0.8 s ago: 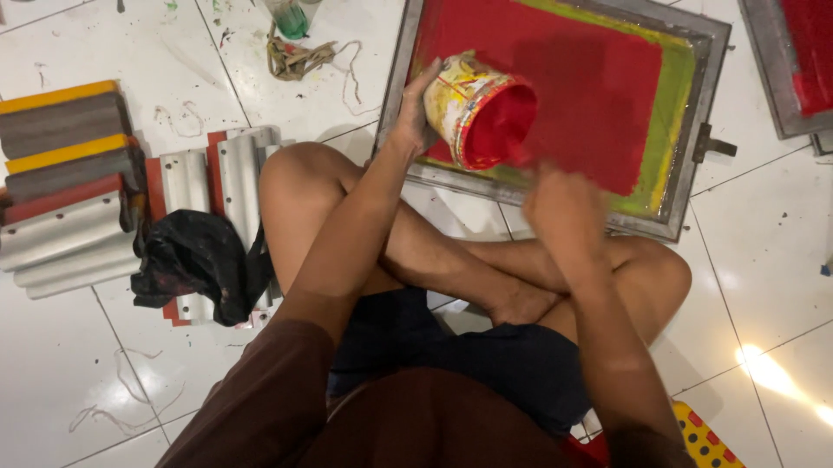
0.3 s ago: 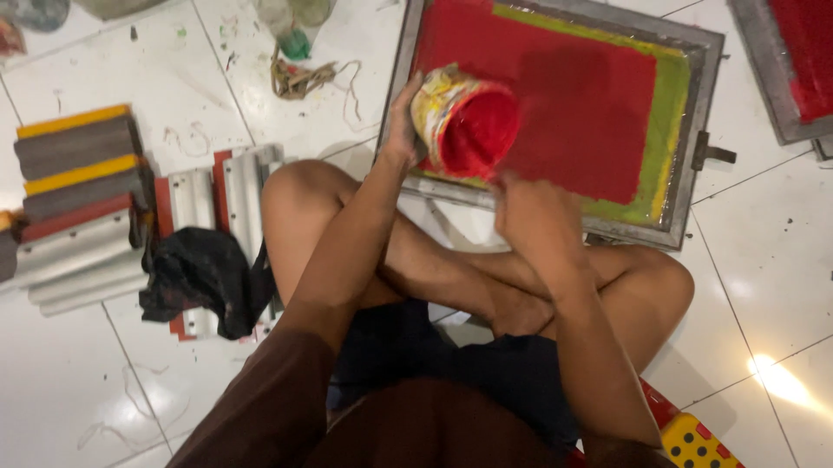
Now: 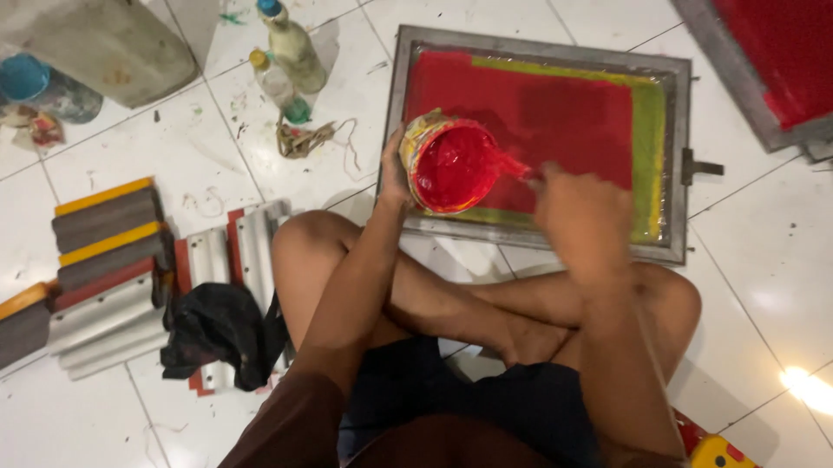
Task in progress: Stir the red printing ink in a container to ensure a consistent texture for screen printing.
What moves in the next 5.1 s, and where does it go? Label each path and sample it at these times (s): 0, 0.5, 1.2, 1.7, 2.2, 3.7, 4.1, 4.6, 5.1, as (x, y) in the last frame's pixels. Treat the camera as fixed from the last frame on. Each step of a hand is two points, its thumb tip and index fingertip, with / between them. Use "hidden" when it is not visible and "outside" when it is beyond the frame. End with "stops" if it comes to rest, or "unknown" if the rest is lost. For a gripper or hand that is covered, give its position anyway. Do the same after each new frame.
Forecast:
red ink container with yellow-white label: (449, 162) (480, 185) (475, 196) (487, 198) (483, 205) stops
ink-covered stirring spatula: (518, 170) (522, 175) (519, 191) (530, 185) (516, 195) (508, 201) (505, 196) stops
left hand: (408, 122)/(438, 123) (456, 140)/(471, 151) (466, 155)/(467, 163) (471, 160)/(480, 157) (472, 183)/(478, 178) (471, 240)/(481, 178) (470, 238)/(479, 178) (478, 233)/(484, 182) (478, 237)/(484, 183)
right hand: (536, 186)/(549, 187) (531, 178)/(544, 169) (515, 189)/(527, 183) (532, 174)/(542, 178) (520, 184)/(533, 185) (506, 197)/(506, 202) (502, 196)/(504, 197) (517, 178)/(503, 203) (540, 174)/(518, 196)

